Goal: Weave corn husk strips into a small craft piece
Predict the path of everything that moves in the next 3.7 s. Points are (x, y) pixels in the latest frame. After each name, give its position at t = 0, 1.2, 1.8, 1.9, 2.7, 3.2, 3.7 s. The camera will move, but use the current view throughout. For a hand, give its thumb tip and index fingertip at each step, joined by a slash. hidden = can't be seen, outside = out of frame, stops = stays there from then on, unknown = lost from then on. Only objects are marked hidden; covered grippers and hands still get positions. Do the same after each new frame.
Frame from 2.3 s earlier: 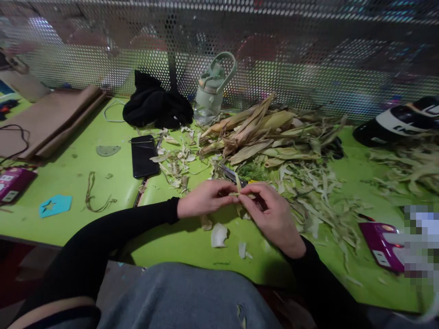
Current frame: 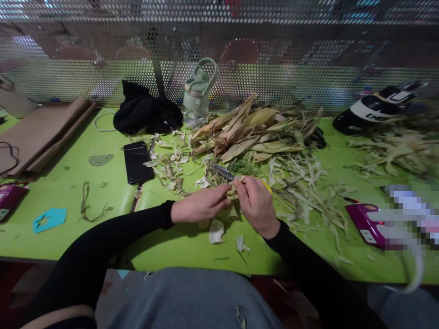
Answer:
small woven corn husk strip piece: (233, 188) (228, 176) (229, 182) (231, 184) (226, 179) stops
left hand: (233, 201)/(233, 198) (225, 177)/(230, 182) (227, 182)/(222, 192) (233, 189)/(227, 192) (232, 184)/(227, 184) (227, 181)/(220, 185) (225, 179)/(216, 184)
right hand: (235, 183)/(235, 188) (233, 167)/(231, 163) (230, 170)/(236, 177) (229, 171)/(235, 178) (229, 173)/(235, 188) (221, 185)/(226, 181) (227, 180)/(228, 179)

